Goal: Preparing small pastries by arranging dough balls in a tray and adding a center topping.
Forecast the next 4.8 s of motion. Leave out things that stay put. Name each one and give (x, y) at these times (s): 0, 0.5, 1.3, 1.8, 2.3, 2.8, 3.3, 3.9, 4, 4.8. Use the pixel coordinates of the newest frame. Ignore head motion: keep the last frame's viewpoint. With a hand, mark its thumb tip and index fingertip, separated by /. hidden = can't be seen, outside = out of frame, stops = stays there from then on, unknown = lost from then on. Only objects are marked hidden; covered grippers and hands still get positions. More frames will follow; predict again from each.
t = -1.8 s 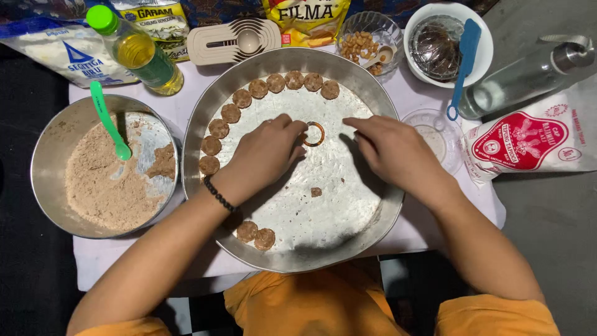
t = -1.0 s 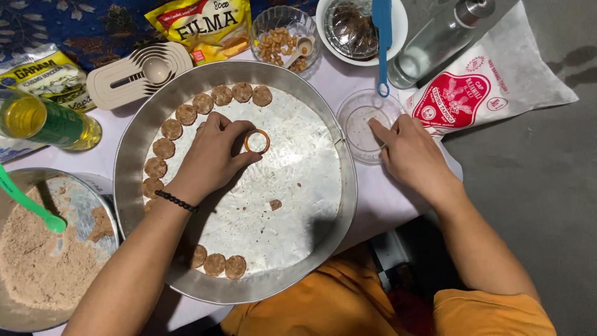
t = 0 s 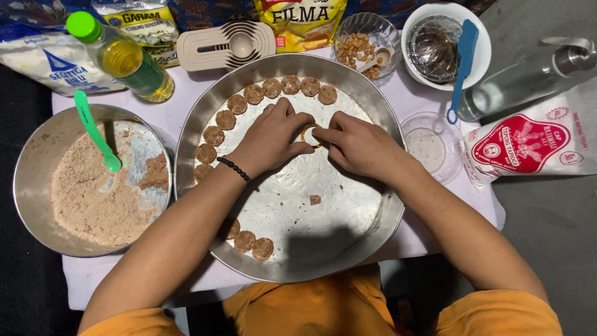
right hand: (330, 148)/(315, 134) (331, 158)/(311, 144) (329, 154)/(309, 140) (336, 150)/(311, 127) (331, 148)/(314, 132) (335, 155)/(308, 144) (335, 147)/(311, 134) (330, 148)/(317, 138) (336, 146)/(314, 132) (331, 150)/(314, 144)

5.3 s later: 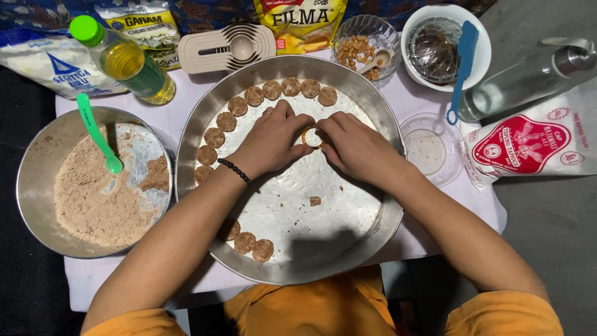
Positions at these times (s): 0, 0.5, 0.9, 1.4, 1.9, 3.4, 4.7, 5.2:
small beige measuring spoon: (377, 61) (377, 61) (375, 55) (373, 49) (371, 42) (324, 122) (357, 65) (378, 45)
right hand: (323, 148)/(320, 128) (326, 136)/(324, 117) (379, 63)/(367, 47) (367, 51)/(362, 32) (384, 47)/(380, 40) (339, 141)/(331, 126) (372, 68)/(370, 65) (401, 52)/(396, 46)

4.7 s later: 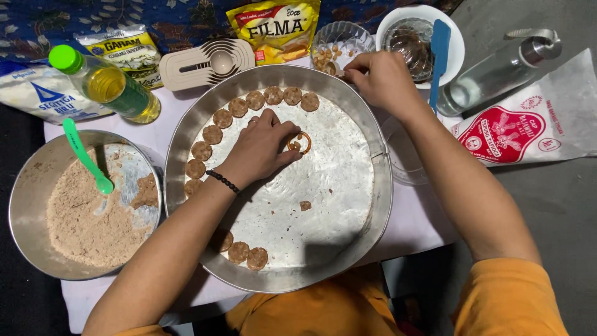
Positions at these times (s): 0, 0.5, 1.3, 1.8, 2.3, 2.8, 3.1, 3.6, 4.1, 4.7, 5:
small beige measuring spoon: (336, 71) (352, 51) (311, 131) (342, 62) (339, 58) stops
left hand: (298, 159)/(297, 131) (299, 159)/(297, 131) (297, 158)/(296, 133) (296, 160)/(298, 131) (284, 154)/(287, 130) (285, 164)/(292, 146) (285, 161)/(289, 145) (285, 159)/(288, 144) (284, 152)/(289, 139) (296, 162)/(297, 126) (298, 162)/(301, 130)
right hand: (350, 73)/(348, 69) (374, 56)/(370, 50) (327, 148)/(322, 133) (362, 80)/(358, 69) (311, 154)/(305, 141) (310, 155)/(298, 138) (312, 159)/(299, 143) (312, 156)/(301, 142) (312, 159)/(302, 147) (348, 51)/(346, 40) (327, 58)/(324, 47)

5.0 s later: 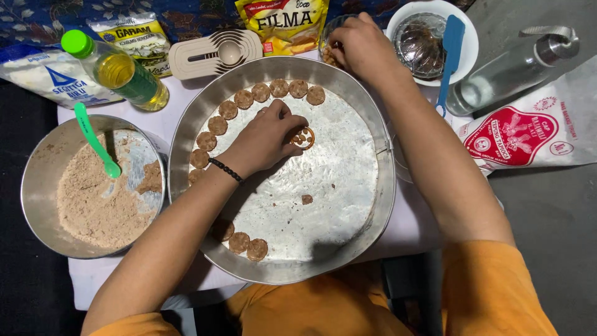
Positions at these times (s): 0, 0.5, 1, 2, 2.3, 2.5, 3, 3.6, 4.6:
left hand: (300, 155)/(305, 124) (300, 156)/(303, 122) (299, 154)/(303, 123) (299, 140)/(301, 121) (298, 155)/(301, 125) (298, 154)/(301, 125) (296, 153)/(299, 123) (294, 139)/(295, 125) (293, 147)/(295, 124)
right hand: (335, 52)/(333, 40) (343, 49)/(343, 40) (307, 130)/(302, 119) (309, 142)/(312, 133) (307, 153)/(309, 125) stops

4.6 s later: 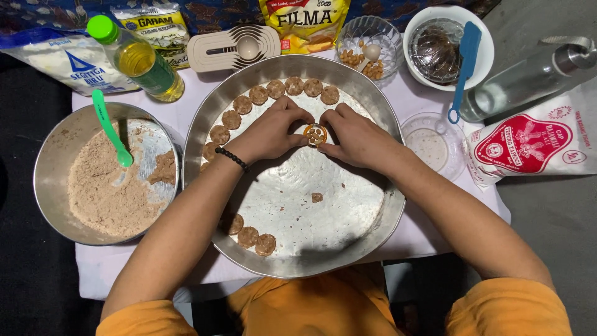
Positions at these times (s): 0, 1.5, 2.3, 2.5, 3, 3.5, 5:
small brown dough scrap: (317, 197) (317, 197) (314, 198) (314, 189) (316, 162) (329, 152) hidden
pinch of brown dough: hidden (162, 177) (151, 166) (190, 165) (300, 162) hidden hidden
left hand: (306, 145)/(309, 123) (168, 186)/(162, 160) (143, 164)/(138, 157) (161, 156)/(158, 145) (301, 160)/(295, 152) (202, 151)/(199, 141) (297, 109)/(299, 95)
right hand: (320, 150)/(324, 123) (312, 170)/(302, 154) (311, 209)/(308, 199) (307, 182)/(294, 171) (302, 177)/(301, 152) (321, 162)/(320, 149) (324, 105)/(323, 93)

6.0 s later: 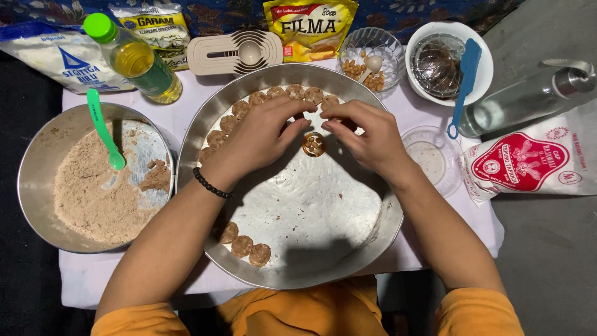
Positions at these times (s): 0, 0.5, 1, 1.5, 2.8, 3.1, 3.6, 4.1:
left hand: (307, 126)/(312, 106) (308, 126)/(311, 108) (303, 127)/(306, 112) (304, 128)/(306, 113) (315, 132)/(311, 123) (311, 129)/(306, 123) (305, 189)/(314, 178) (304, 126)/(304, 117)
right hand: (326, 126)/(334, 115) (330, 120)/(331, 116) (328, 127)/(318, 101) (325, 128)/(325, 125) (318, 136)/(318, 120) (326, 127)/(329, 112) (328, 121)/(328, 108) (322, 123)/(326, 110)

